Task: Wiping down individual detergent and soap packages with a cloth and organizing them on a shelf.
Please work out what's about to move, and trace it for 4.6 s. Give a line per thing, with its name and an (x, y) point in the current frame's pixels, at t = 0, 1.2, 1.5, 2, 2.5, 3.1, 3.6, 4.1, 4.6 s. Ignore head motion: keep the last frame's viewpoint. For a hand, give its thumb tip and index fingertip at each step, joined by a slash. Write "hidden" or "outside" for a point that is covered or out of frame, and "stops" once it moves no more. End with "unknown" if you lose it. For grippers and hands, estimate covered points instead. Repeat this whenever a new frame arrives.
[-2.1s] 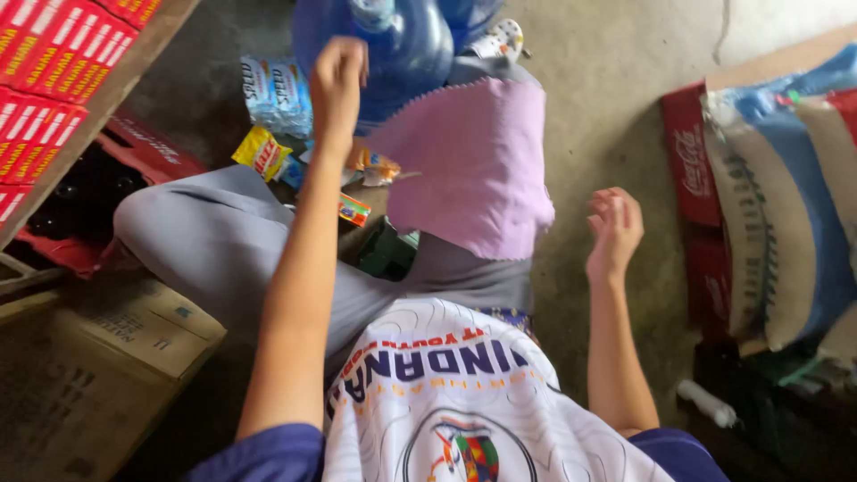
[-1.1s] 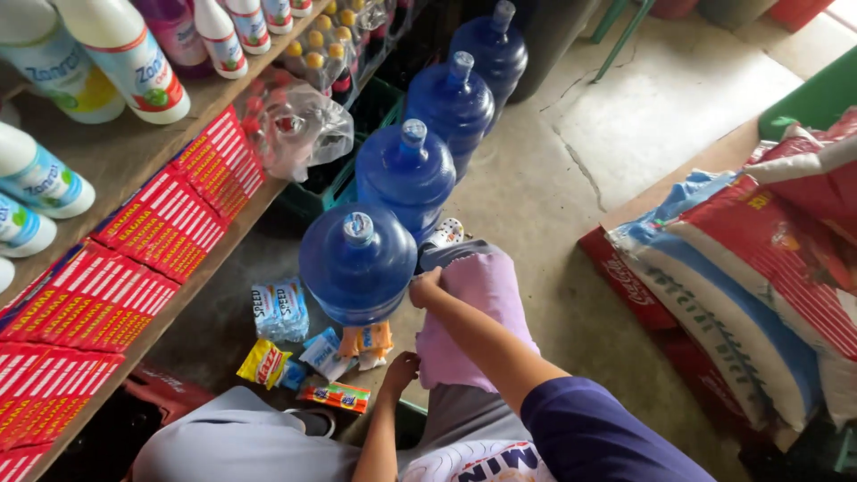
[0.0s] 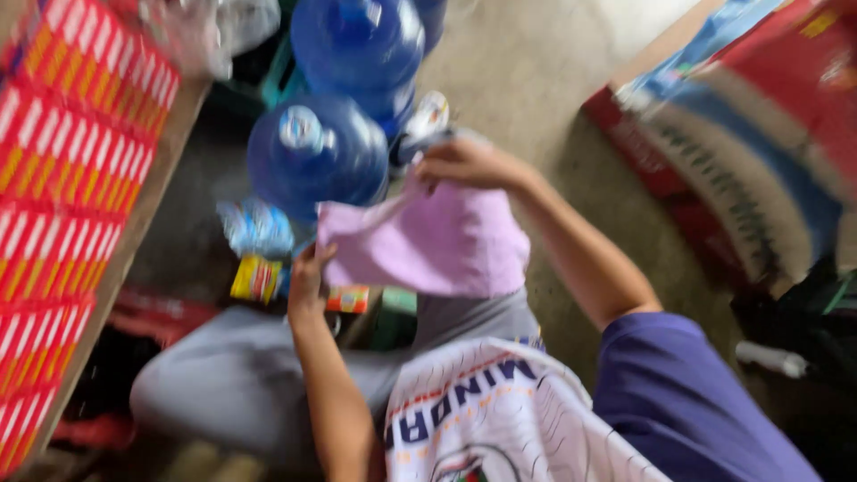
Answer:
pink cleaning cloth: (428, 244) (437, 219) (433, 220) (433, 219) (414, 193) (447, 221) (440, 232) (456, 215) (337, 287)
left hand: (331, 248)/(334, 237) (417, 202)/(412, 207) (393, 199)/(386, 194) (381, 174)/(384, 168) (352, 155)/(351, 150) (409, 272)/(425, 259) (410, 289)/(422, 279) (404, 287)/(422, 268) (326, 265)/(340, 224)
right hand: (424, 169)/(418, 177) (473, 160)/(467, 146) (463, 153)/(458, 144) (455, 156)/(445, 154) (457, 137)/(454, 138) (507, 228)/(508, 220) (500, 245)/(490, 239) (499, 184)/(489, 172) (312, 394)/(292, 380)

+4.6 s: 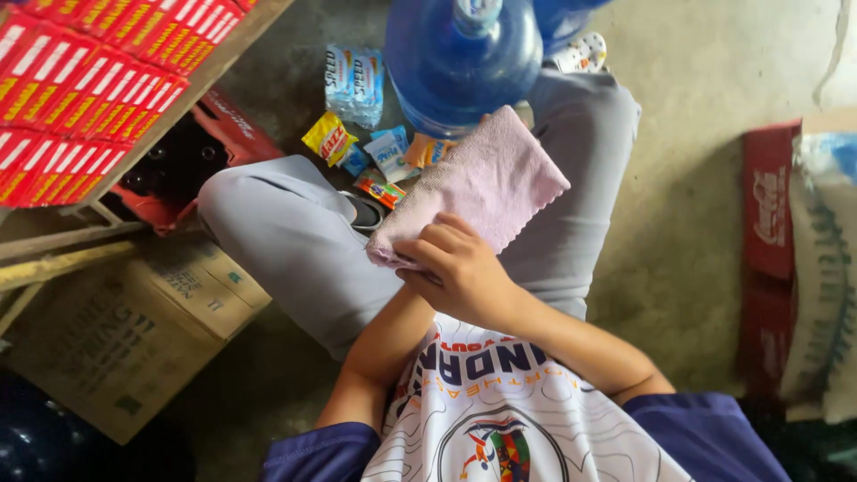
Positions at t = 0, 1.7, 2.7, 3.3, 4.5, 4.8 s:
pink cleaning cloth: (475, 187) (474, 200) (474, 213) (466, 172) (498, 166) (549, 115)
left hand: (462, 160)/(495, 127) (455, 192)/(439, 166) unknown
right hand: (404, 273)/(401, 250) (480, 194)/(467, 174) (480, 227)/(485, 221) (480, 171)/(483, 167) (498, 160)/(492, 148) (570, 106)/(565, 88)

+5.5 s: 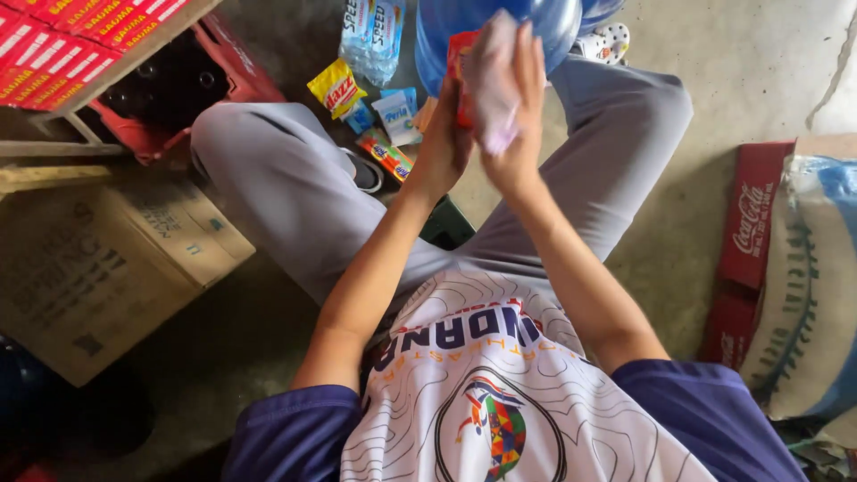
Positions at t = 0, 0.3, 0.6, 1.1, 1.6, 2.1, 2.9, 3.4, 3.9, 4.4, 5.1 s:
pink cleaning cloth: (493, 80) (541, 54) (531, 93) (553, 72) (542, 92) (566, 66) (536, 101) (524, 104) (518, 91) (583, 139) (488, 133)
orange Tide detergent bar bundle: (463, 80) (503, 110) (499, 111) (507, 115) (508, 116) (527, 109) (502, 67) (522, 45) (515, 68) (510, 90) (493, 69)
left hand: (464, 113)/(465, 82) (478, 109)/(505, 101) (484, 114)/(506, 95) (508, 97)/(515, 84) (505, 81)/(536, 77) (500, 80)/(530, 84) (486, 86)/(525, 82) (519, 74)/(544, 65) (499, 76)/(518, 64) (494, 69)/(518, 57) (477, 67)/(500, 57)
right hand: (480, 107)/(486, 66) (520, 81)/(542, 35) (523, 109)/(541, 67) (546, 87)/(555, 57) (521, 123)/(539, 70) (582, 94)/(560, 82) (511, 161)/(534, 100) (506, 157)/(529, 98) (512, 127)/(495, 87) (556, 164)/(564, 130) (490, 166)/(495, 127)

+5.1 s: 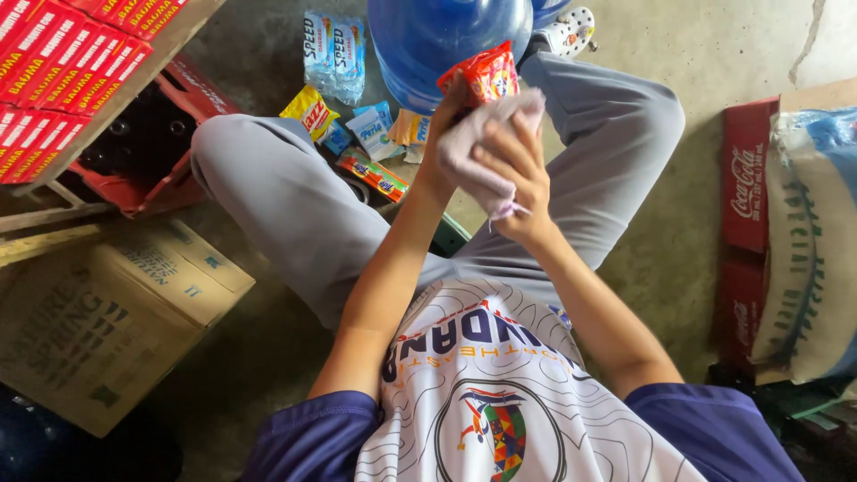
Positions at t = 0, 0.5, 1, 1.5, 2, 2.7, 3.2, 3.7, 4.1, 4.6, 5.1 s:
pink cleaning cloth: (485, 150) (517, 85) (540, 92) (491, 79) (545, 116) (487, 112) (556, 90) (578, 95) (683, 91) (556, 124) (618, 77)
orange Tide detergent bar bundle: (482, 83) (478, 108) (485, 97) (450, 84) (443, 62) (457, 73) (509, 104) (501, 120) (475, 127) (528, 177) (529, 146)
left hand: (467, 83)/(488, 71) (464, 85)/(486, 73) (461, 93)/(476, 71) (449, 80)/(468, 64) (401, 58)/(452, 32) (452, 89)/(434, 50) (510, 149)/(476, 77) (515, 147)/(486, 87) (498, 158)/(481, 110) (566, 195)/(539, 126) (533, 188)/(527, 124)
right hand: (491, 182)/(491, 144) (518, 113)/(517, 80) (511, 115)/(523, 84) (482, 111)/(483, 72) (528, 138)/(544, 109) (553, 144)/(528, 90) (557, 104)/(547, 81) (595, 94)/(575, 73) (618, 146)/(659, 69) (524, 139)/(555, 126) (666, 124)/(601, 57)

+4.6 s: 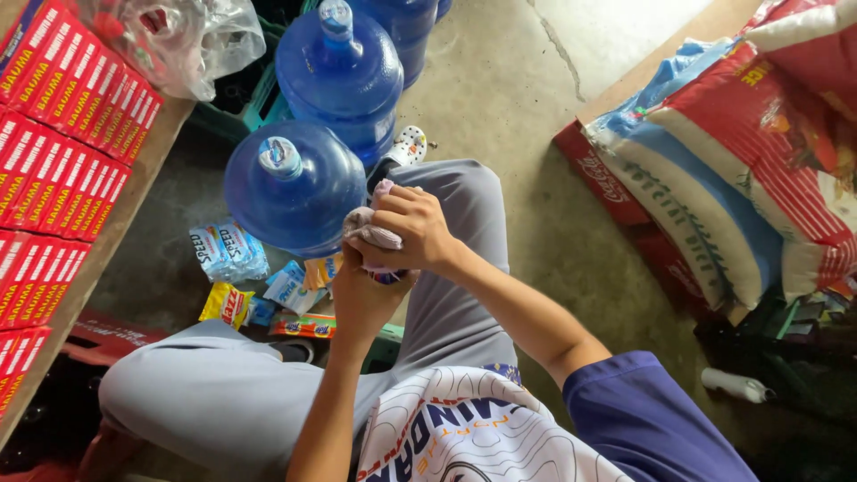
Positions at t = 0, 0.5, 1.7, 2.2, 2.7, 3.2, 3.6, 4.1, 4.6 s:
pink cleaning cloth: (375, 225) (392, 181) (362, 190) (344, 167) (308, 207) (325, 199) (352, 203) (330, 207) (346, 234)
orange Tide detergent bar bundle: (383, 268) (374, 244) (278, 218) (292, 225) (273, 224) (279, 218) (253, 202) (292, 214) (288, 262)
left hand: (419, 267)/(372, 228) (395, 273)/(363, 230) (249, 217)/(278, 206) (265, 224)/(286, 208) (244, 224)/(277, 201) (255, 222)/(280, 200) (262, 218)/(225, 195) (303, 219)/(265, 206) (240, 262)/(264, 239)
right hand: (358, 245)/(374, 226) (433, 199)/(380, 172) (392, 200)/(351, 156) (318, 160)/(318, 151) (321, 255)/(305, 239) (311, 228)/(316, 176) (371, 191)/(352, 175) (311, 247)/(317, 188) (339, 260)/(335, 236)

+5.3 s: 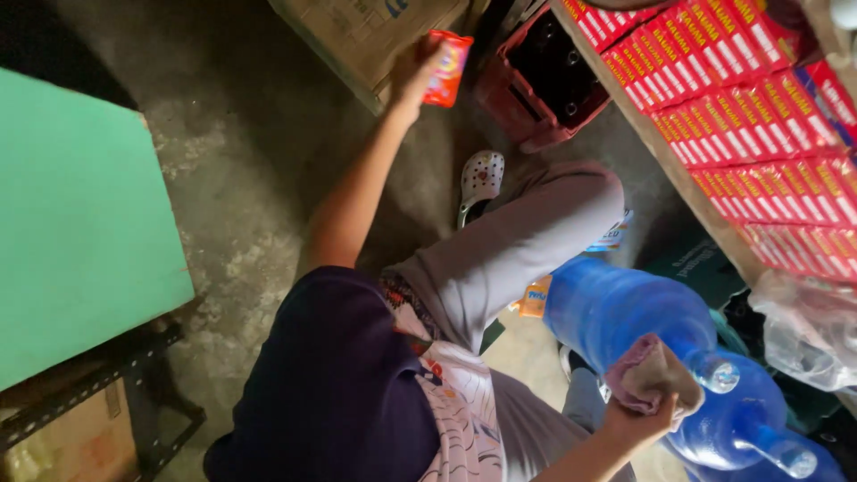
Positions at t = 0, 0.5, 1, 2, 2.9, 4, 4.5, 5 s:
pink cleaning cloth: (652, 378) (637, 356) (611, 320) (675, 308) (618, 297) hidden hidden (594, 256)
orange Tide detergent bar bundle: (445, 68) (452, 18) outside (618, 71) (568, 95) (606, 155) stops
left hand: (443, 47)/(441, 47) (442, 6)/(432, 14) outside/(430, 0) (590, 77)/(612, 45) (551, 103)/(571, 74) outside outside unknown
right hand: (675, 396)/(681, 370) (657, 367)/(659, 353) (623, 321)/(635, 313) (675, 322)/(694, 322) (629, 313)/(634, 303) unknown

